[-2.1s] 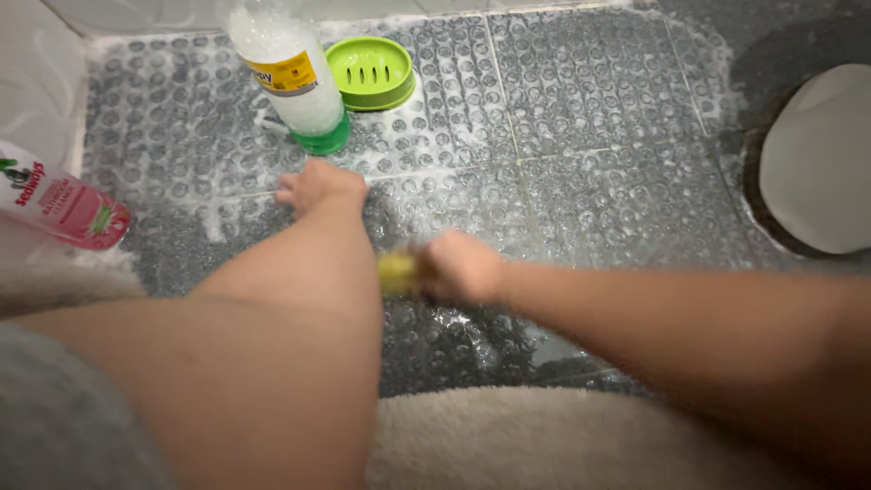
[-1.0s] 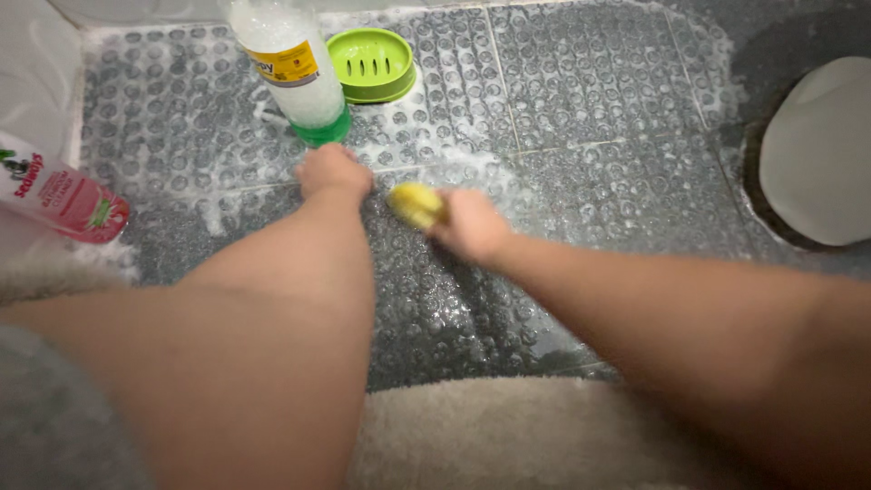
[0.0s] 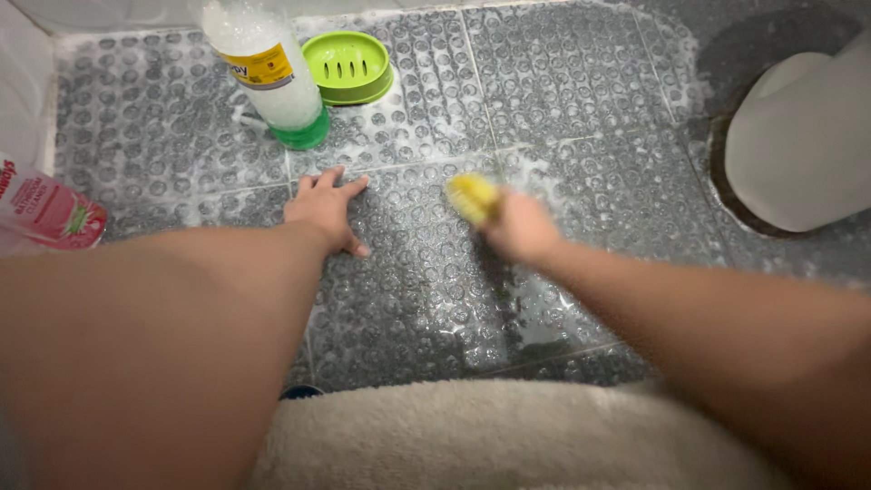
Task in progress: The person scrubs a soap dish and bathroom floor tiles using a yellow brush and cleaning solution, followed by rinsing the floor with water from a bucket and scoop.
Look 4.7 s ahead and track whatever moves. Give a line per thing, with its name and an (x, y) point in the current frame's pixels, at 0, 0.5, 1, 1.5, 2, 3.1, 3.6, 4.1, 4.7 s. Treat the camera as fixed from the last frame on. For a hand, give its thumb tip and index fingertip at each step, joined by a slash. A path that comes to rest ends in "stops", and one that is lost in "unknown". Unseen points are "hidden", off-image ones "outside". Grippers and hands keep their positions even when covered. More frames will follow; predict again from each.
yellow scrub brush: (478, 203) (490, 192) (463, 215) (488, 209) (473, 197) (458, 194) (429, 202) (389, 225) (410, 206)
clear bottle of green dish soap: (268, 71) (268, 71) (275, 70) (273, 67) (294, 67) (335, 107) (320, 112) (296, 110) (263, 127)
left hand: (363, 261)/(365, 177) (313, 118)/(201, 100) (311, 79)/(221, 30) (303, 98)/(227, 19) (341, 85)/(265, 25) (357, 147)/(310, 61) (334, 156)/(298, 70) (317, 149)/(283, 47) (260, 161)/(255, 70)
right hand: (479, 222)/(497, 217) (492, 214)/(511, 198) (475, 238)/(486, 215) (496, 231)/(507, 209) (482, 220)/(495, 197) (461, 214)/(468, 191) (440, 221)/(443, 205) (408, 242)/(405, 225) (417, 228)/(423, 206)

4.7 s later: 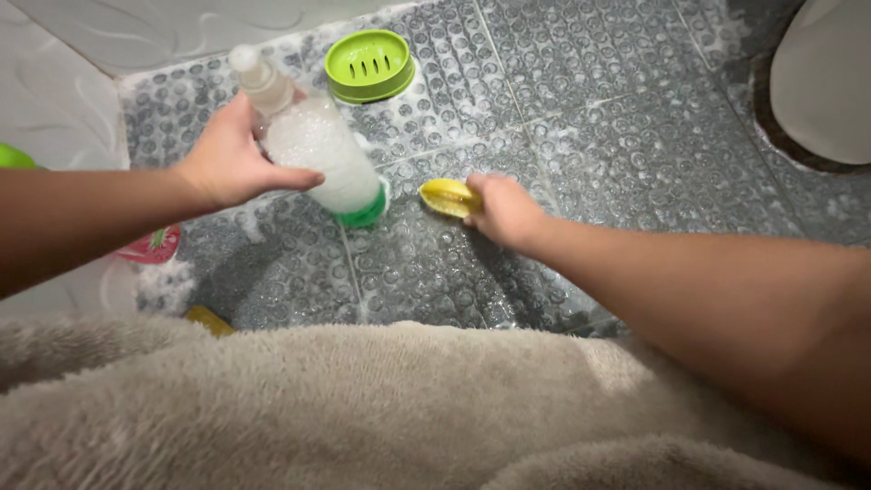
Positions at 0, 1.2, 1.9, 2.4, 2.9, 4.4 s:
yellow scrub brush: (456, 200) (407, 228) (453, 201) (422, 240) (409, 247) (404, 186)
clear bottle of green dish soap: (320, 152) (322, 132) (439, 153) (308, 221) (298, 213) (284, 188)
left hand: (318, 181)/(302, 98) (319, 64)/(315, 62) (434, 195)/(432, 119) (324, 234)/(337, 192) (312, 228)/(325, 187) (298, 201)/(311, 177)
right hand: (466, 220)/(469, 198) (430, 240)/(419, 218) (458, 211)/(458, 187) (447, 250)/(435, 222) (436, 259)/(417, 238) (427, 209)/(415, 169)

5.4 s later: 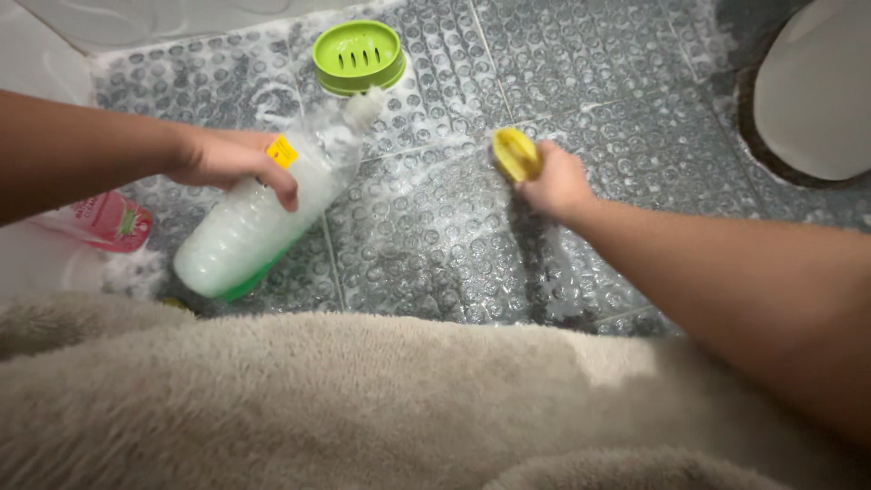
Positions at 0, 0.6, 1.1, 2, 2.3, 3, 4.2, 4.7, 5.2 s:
yellow scrub brush: (520, 159) (523, 158) (374, 249) (489, 251) (443, 220) (451, 270) (454, 223) (551, 184) (582, 165)
clear bottle of green dish soap: (276, 204) (256, 230) (256, 189) (247, 173) (260, 172) (257, 194) (271, 179) (278, 182) (298, 182)
left hand: (298, 203)/(311, 187) (301, 223)/(301, 230) (279, 180)/(294, 187) (265, 161)/(282, 173) (273, 165)/(295, 175) (272, 181)/(291, 191) (285, 175)/(304, 182) (288, 176)/(310, 186) (303, 178)/(324, 187)
right hand: (517, 184)/(531, 156) (524, 186)/(544, 163) (406, 259)/(383, 237) (515, 260)/(494, 240) (454, 238)/(439, 205) (480, 275)/(453, 264) (466, 250)/(458, 222) (543, 202)/(551, 169) (562, 174)/(584, 143)

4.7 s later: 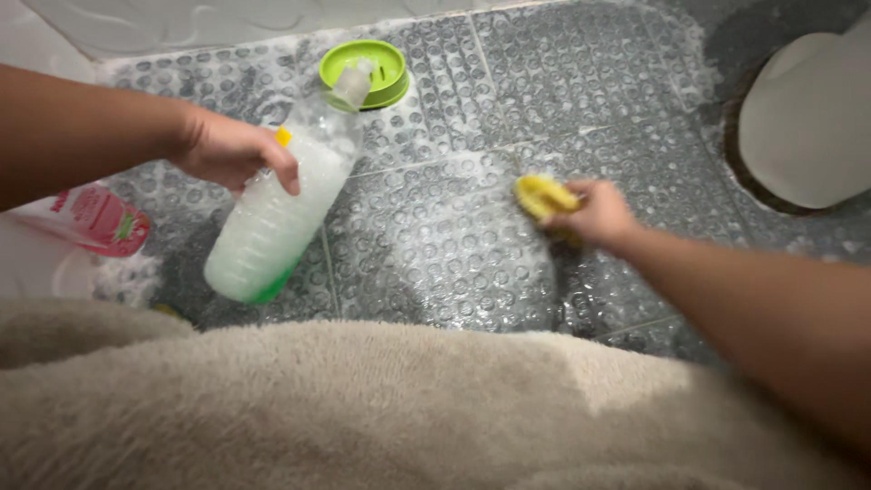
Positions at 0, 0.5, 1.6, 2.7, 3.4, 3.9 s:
yellow scrub brush: (551, 206) (582, 189) (527, 160) (578, 162) (571, 182) (653, 190)
clear bottle of green dish soap: (286, 192) (305, 193) (330, 220) (307, 224) (376, 224) (352, 199)
left hand: (295, 186)/(315, 197) (311, 190)/(330, 199) (331, 211)/(344, 223) (321, 201)/(336, 220) (423, 203)/(419, 229) (388, 179)/(393, 197)
right hand: (543, 223)/(552, 191) (562, 196)/(584, 167) (520, 173)/(535, 155) (551, 165)/(569, 149) (557, 193)/(573, 171) (630, 192)/(660, 178)

